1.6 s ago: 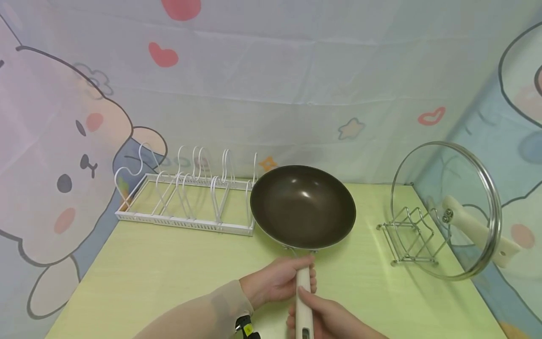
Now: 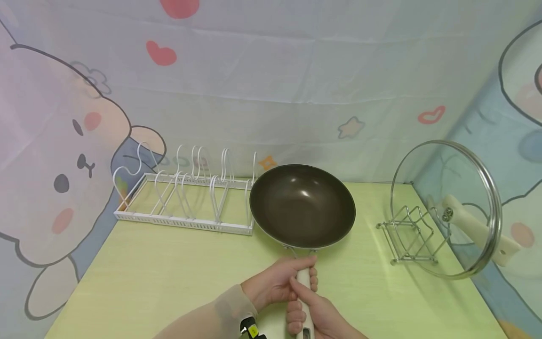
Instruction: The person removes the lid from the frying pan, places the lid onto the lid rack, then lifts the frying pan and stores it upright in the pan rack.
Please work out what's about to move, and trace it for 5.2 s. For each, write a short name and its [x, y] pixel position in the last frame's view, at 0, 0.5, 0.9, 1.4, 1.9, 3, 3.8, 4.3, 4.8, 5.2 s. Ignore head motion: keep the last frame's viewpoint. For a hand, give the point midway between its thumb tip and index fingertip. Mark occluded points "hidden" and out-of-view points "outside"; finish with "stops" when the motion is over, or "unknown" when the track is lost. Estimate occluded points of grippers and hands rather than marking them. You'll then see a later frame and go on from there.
white frying pan with dark interior: [302, 210] [302, 210] [302, 210] [302, 210] [297, 208] [296, 205] [301, 208] [303, 207] [293, 200] [289, 193]
right hand: [290, 280] [292, 281] [290, 289] [293, 292] [297, 295] [298, 293] [298, 292] [302, 292] [307, 290] [308, 286]

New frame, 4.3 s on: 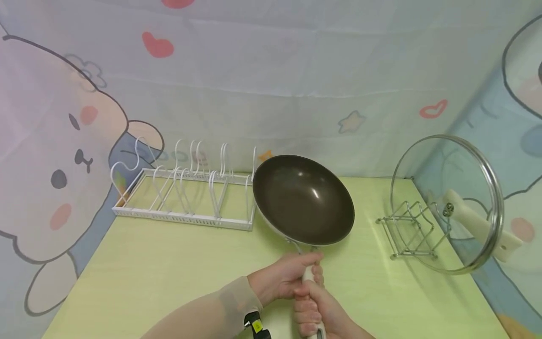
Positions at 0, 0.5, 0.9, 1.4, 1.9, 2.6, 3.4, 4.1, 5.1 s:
white frying pan with dark interior: [303, 203] [293, 196] [289, 189] [293, 185] [291, 182] [286, 170] [282, 156] [265, 127] [233, 115]
left hand: [316, 252] [315, 250] [312, 246] [309, 245] [308, 244] [307, 237] [301, 230] [283, 221] [253, 211]
right hand: [302, 288] [307, 287] [309, 282] [307, 286] [308, 288] [304, 285] [298, 280] [282, 278] [250, 268]

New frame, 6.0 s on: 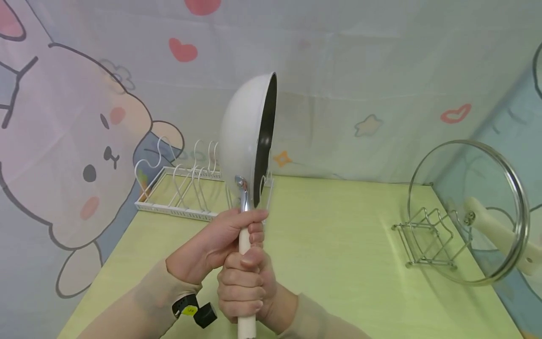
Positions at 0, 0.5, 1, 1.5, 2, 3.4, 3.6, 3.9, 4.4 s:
white frying pan with dark interior: [248, 143] [250, 149] [251, 156] [251, 161] [251, 165] [251, 175] stops
left hand: [260, 214] [261, 217] [263, 221] [262, 227] [263, 231] [261, 238] stops
right hand: [251, 262] [252, 263] [254, 267] [254, 273] [256, 277] [252, 283] unknown

